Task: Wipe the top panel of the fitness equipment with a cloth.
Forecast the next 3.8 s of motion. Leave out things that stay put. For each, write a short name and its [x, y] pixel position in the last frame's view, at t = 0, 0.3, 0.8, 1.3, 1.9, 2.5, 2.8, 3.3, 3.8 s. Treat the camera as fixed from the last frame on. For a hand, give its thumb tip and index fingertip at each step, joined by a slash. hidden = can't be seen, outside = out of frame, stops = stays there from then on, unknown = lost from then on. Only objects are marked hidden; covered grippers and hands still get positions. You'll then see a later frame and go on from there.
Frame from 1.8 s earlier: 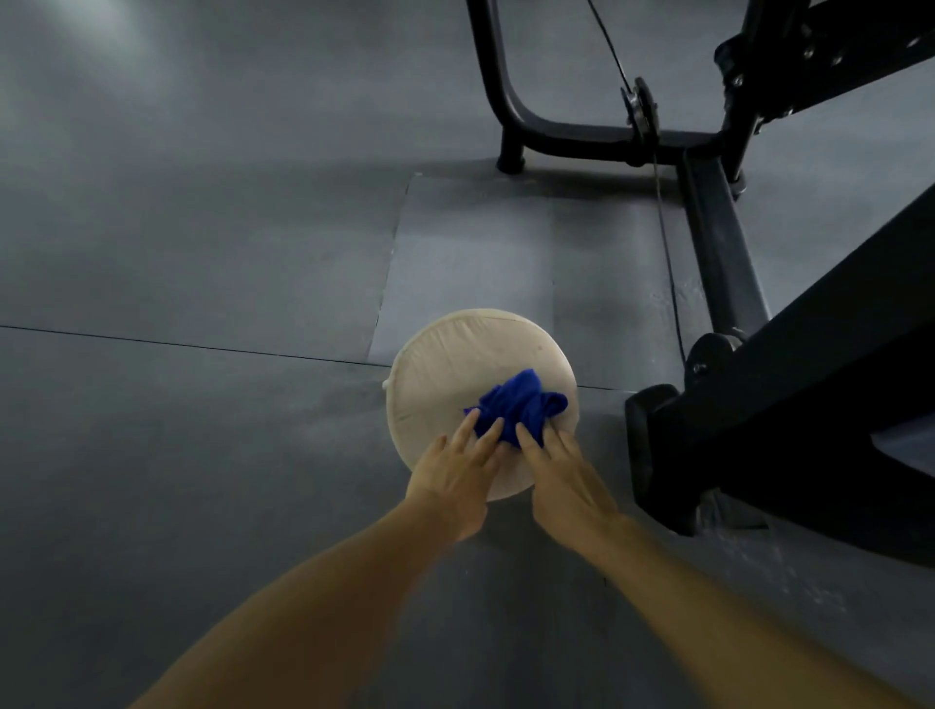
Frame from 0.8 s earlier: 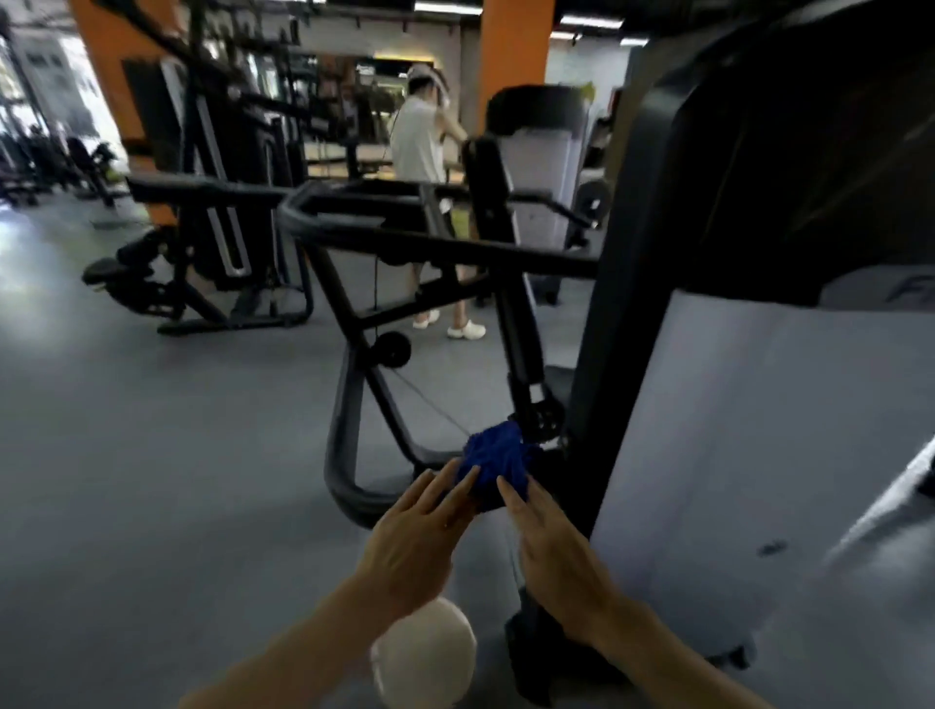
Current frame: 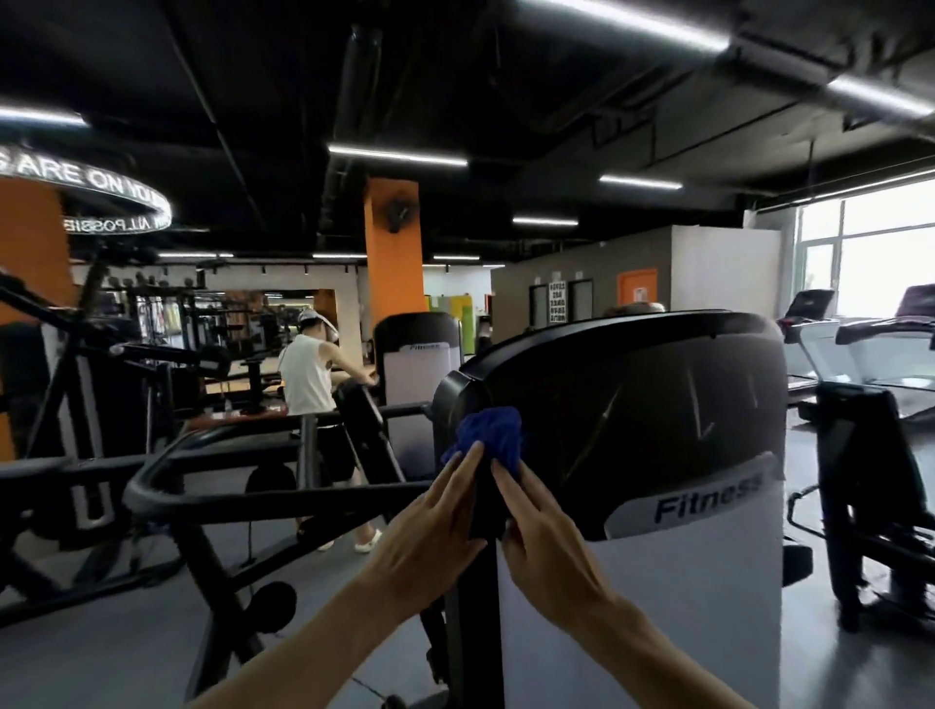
blue cloth: [489, 436] [494, 389] [502, 363] [502, 484] [535, 373] [566, 343] [551, 466] [567, 446] [583, 355]
left hand: [485, 552]/[480, 460] [504, 448]/[486, 401] [506, 403]/[521, 362] [516, 533]/[540, 498] [542, 404]/[556, 369] [582, 371]/[592, 336] [560, 512]/[597, 486] [584, 486]/[616, 457] [600, 389]/[614, 354]
right hand: [511, 522]/[500, 453] [512, 461]/[500, 407] [585, 415]/[592, 368] [591, 515]/[598, 452] [604, 482]/[612, 425] [619, 482]/[624, 426] [619, 511]/[624, 451] [630, 517]/[639, 456] [644, 515]/[645, 460]

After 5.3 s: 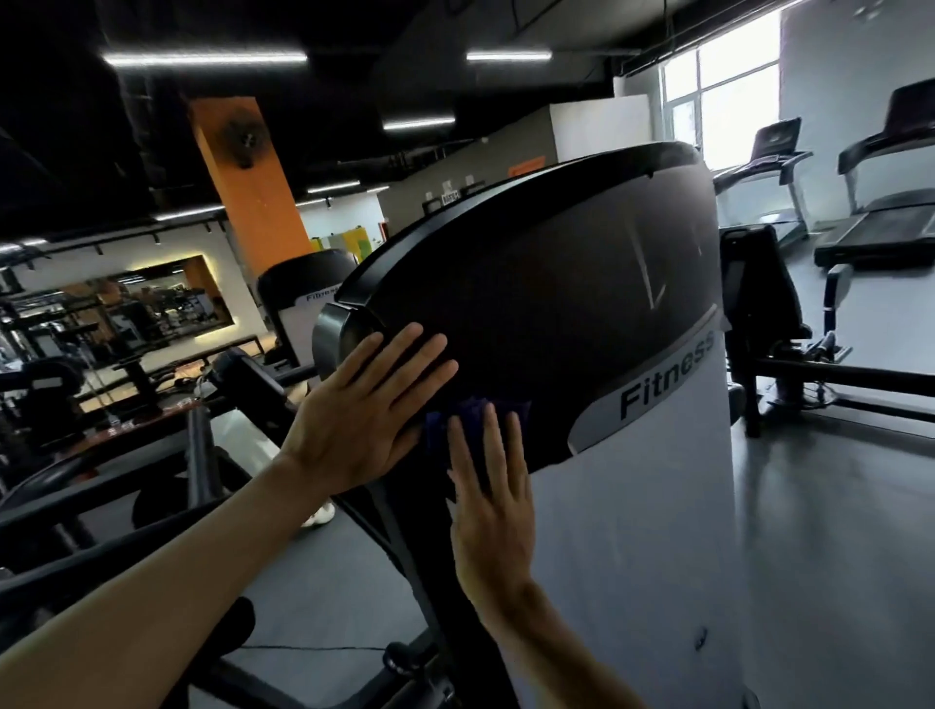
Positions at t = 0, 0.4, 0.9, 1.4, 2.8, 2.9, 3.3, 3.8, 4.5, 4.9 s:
blue cloth: [476, 431] [463, 402] [440, 358] [426, 247] [501, 202] [511, 231] [550, 325] [570, 356] [592, 343] [588, 214]
left hand: [428, 409]/[445, 351] [408, 355]/[414, 300] [396, 350]/[374, 285] [384, 341]/[366, 286] [414, 352]/[385, 286] [416, 350]/[397, 282] [485, 302]/[458, 232] [491, 296]/[454, 235] [522, 292]/[500, 224] [527, 291]/[498, 224]
right hand: [454, 472]/[458, 424] [433, 445]/[448, 391] [426, 403]/[421, 350] [413, 282]/[415, 238] [504, 253]/[507, 187] [509, 277]/[507, 224] [539, 369]/[533, 312] [562, 402]/[552, 354] [582, 391]/[583, 339] [579, 268]/[574, 219]

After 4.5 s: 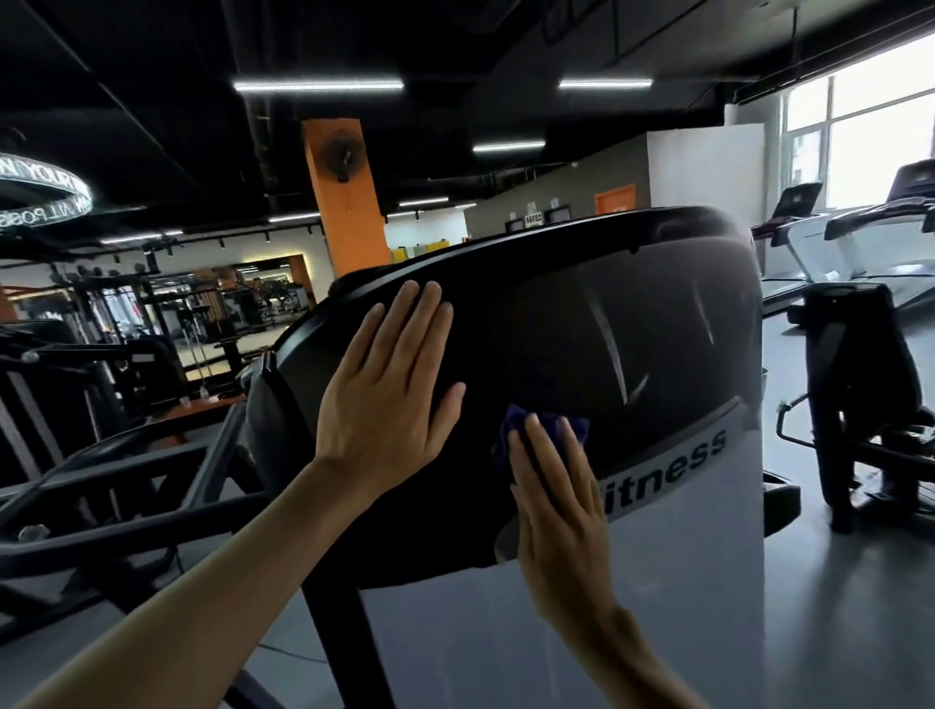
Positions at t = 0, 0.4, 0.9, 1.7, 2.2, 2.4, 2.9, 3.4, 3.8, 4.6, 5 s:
blue cloth: [541, 436] [541, 292] [557, 237] [595, 257] [627, 228] [652, 312] [463, 474] [483, 424] [618, 345] [572, 286] [480, 255]
left hand: [453, 372]/[431, 297] [456, 372]/[428, 297] [461, 369]/[429, 296] [486, 373]/[457, 305] [484, 374]/[455, 306] [484, 373]/[455, 305] [446, 381]/[449, 311] [438, 375]/[450, 310] [435, 376]/[451, 313] [410, 374]/[382, 300] [393, 365]/[379, 299]
right hand: [525, 488]/[523, 432] [529, 351]/[521, 298] [545, 287]/[541, 233] [580, 310]/[582, 258] [615, 274]/[617, 221] [637, 356]/[650, 309] [449, 525]/[437, 472] [453, 466]/[455, 420] [585, 374]/[628, 338] [544, 328]/[569, 278] [468, 295]/[469, 243]

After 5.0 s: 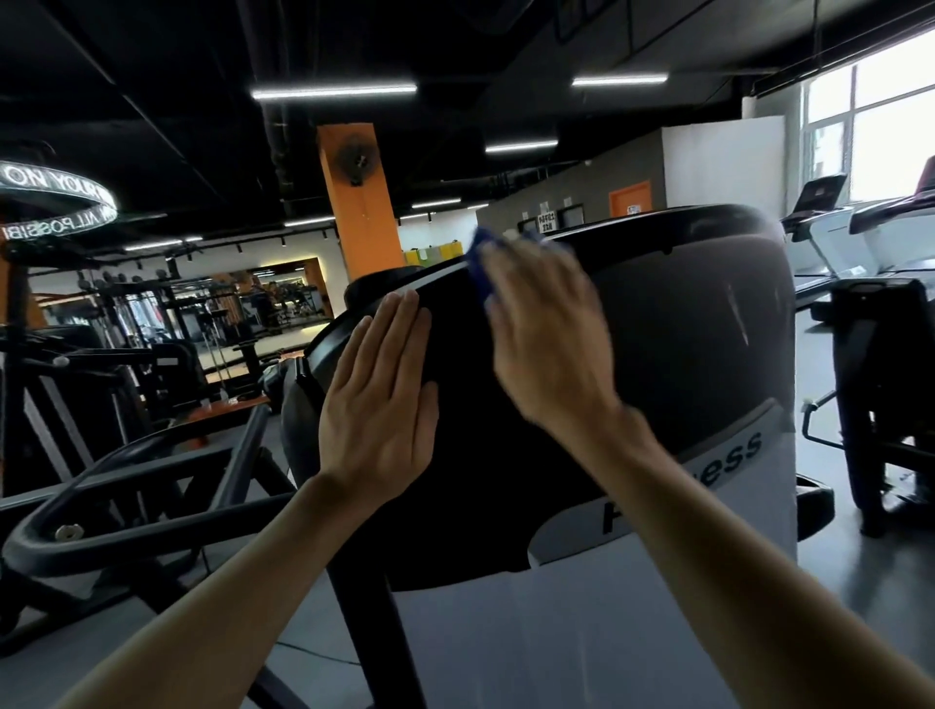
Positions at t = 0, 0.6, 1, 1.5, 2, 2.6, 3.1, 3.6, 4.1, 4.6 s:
blue cloth: [511, 259] [490, 463] [541, 299] [628, 353] [683, 413] [668, 432] [695, 405] [681, 424] [740, 369] [702, 376]
left hand: [426, 370]/[411, 304] [428, 384]/[413, 316] [461, 352]/[427, 296] [573, 347]/[562, 283] [650, 368]/[642, 289] [666, 371]/[654, 287] [659, 423]/[694, 373] [637, 443]/[660, 414] [748, 414]/[751, 380] [691, 410]/[724, 380]
right hand: [500, 299]/[501, 247] [508, 521]/[467, 474] [529, 355]/[525, 298] [595, 404]/[623, 350] [648, 457]/[680, 406] [620, 503]/[648, 423] [658, 439]/[687, 400] [667, 477]/[787, 403] [683, 469]/[771, 401] [690, 471]/[786, 389]

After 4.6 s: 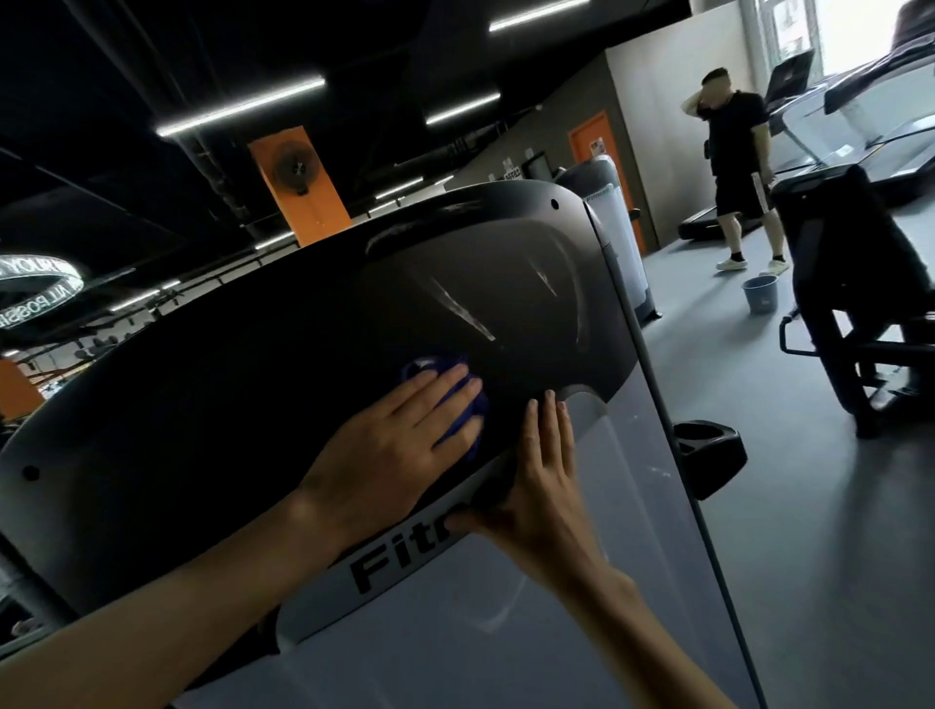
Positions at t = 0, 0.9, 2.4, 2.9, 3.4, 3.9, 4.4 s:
blue cloth: [446, 398] [467, 337] [401, 229] [352, 250] [400, 413] [363, 248] [453, 420]
left hand: [437, 439]/[472, 395] [461, 380]/[486, 327] [412, 263]/[407, 217] [345, 275]/[333, 220] [399, 462]/[419, 413] [369, 293]/[374, 240] [441, 489]/[474, 442]
right hand: [441, 507]/[544, 389] [422, 457]/[529, 353] [398, 418]/[509, 303] [416, 442]/[506, 304] [459, 490]/[511, 365] [477, 483]/[520, 352] [473, 485]/[519, 361]

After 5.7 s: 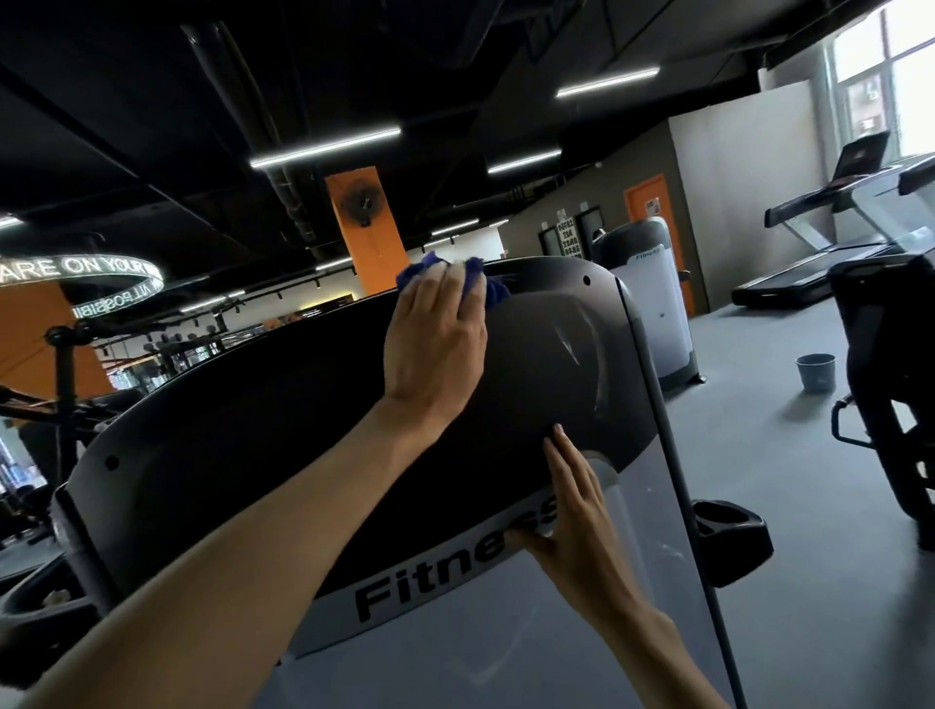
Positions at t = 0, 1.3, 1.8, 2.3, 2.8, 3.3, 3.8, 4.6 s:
blue cloth: [450, 281] [612, 390] [607, 367] [608, 336] [609, 309] [565, 289] [536, 261] [518, 413]
left hand: [474, 307]/[468, 269] [506, 483]/[504, 403] [485, 429]/[482, 350] [486, 422]/[487, 345] [487, 423]/[487, 346] [467, 355]/[408, 274] [479, 370]/[412, 279] [488, 447]/[451, 319]
right hand: [507, 528]/[551, 432] [607, 427]/[637, 386] [603, 374]/[624, 355] [607, 344]/[622, 321] [610, 314]/[620, 299] [564, 300]/[578, 272] [535, 278]/[533, 251] [497, 449]/[513, 398]

